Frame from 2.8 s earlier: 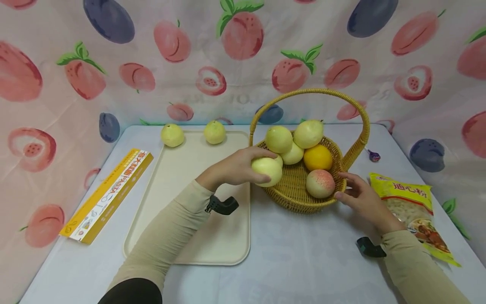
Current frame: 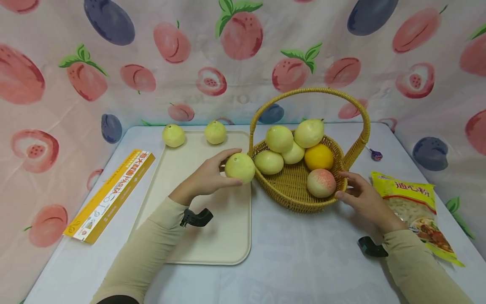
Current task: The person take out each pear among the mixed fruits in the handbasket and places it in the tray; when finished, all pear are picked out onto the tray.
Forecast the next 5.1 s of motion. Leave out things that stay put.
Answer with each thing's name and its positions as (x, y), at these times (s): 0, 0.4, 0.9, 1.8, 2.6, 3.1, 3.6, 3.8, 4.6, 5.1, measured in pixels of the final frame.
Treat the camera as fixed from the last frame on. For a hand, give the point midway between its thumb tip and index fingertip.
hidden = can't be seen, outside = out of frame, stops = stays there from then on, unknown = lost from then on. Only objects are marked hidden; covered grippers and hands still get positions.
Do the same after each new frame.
pale yellow pear: (240, 169) (215, 166) (194, 162) (177, 158) (170, 155) (168, 154) stops
left hand: (243, 165) (218, 163) (196, 159) (180, 151) (171, 149) (165, 146) (166, 146) (165, 145) (169, 139) (196, 144)

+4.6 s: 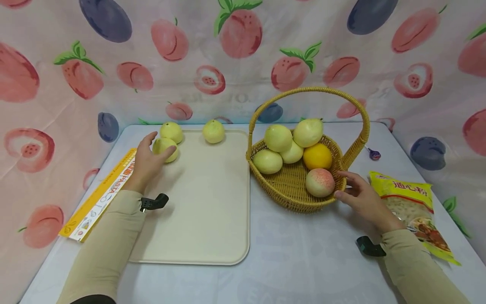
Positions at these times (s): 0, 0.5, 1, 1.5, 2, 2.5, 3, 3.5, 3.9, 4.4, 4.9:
left hand: (167, 138) (195, 144) (236, 158) (271, 157) (284, 139) (284, 130) stops

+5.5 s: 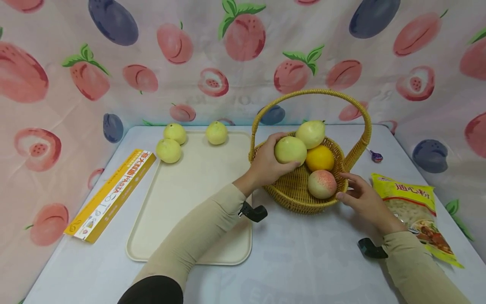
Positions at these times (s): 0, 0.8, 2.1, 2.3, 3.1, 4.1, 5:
pale yellow pear: (290, 152) (271, 167) (219, 167) (217, 166) (214, 156) (214, 147) (214, 147)
left hand: (293, 148) (276, 165) (223, 162) (221, 162) (217, 152) (215, 144) (216, 143)

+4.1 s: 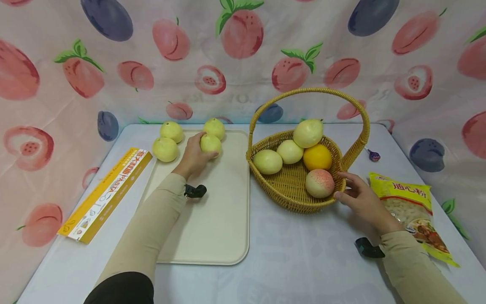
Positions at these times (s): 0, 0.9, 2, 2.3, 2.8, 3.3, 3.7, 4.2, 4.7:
left hand: (213, 142) (214, 142) (210, 140) (215, 142) (241, 163) (266, 169) (283, 160) (285, 154) (284, 155)

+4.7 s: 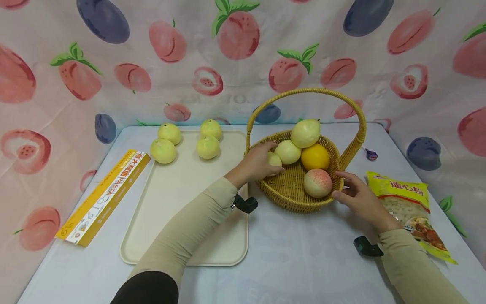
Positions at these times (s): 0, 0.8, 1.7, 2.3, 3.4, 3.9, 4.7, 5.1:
pale yellow pear: (269, 164) (280, 173) (282, 173) (287, 175) (288, 168) (285, 162) (264, 173) (232, 175)
left hand: (282, 156) (286, 163) (288, 169) (291, 173) (290, 164) (290, 160) (267, 173) (235, 174)

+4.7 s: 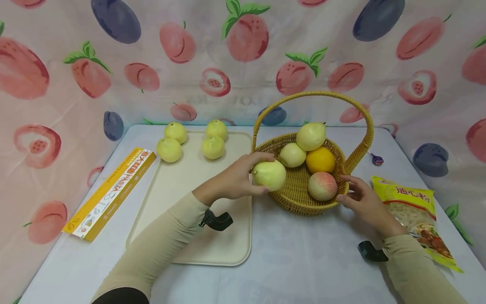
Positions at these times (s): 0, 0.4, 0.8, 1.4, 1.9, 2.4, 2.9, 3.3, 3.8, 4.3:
pale yellow pear: (270, 175) (238, 176) (206, 173) (173, 175) (164, 178) (163, 175) (161, 173) stops
left hand: (273, 174) (241, 175) (210, 172) (178, 171) (169, 171) (169, 168) (167, 166) (166, 166) (163, 164) (163, 162)

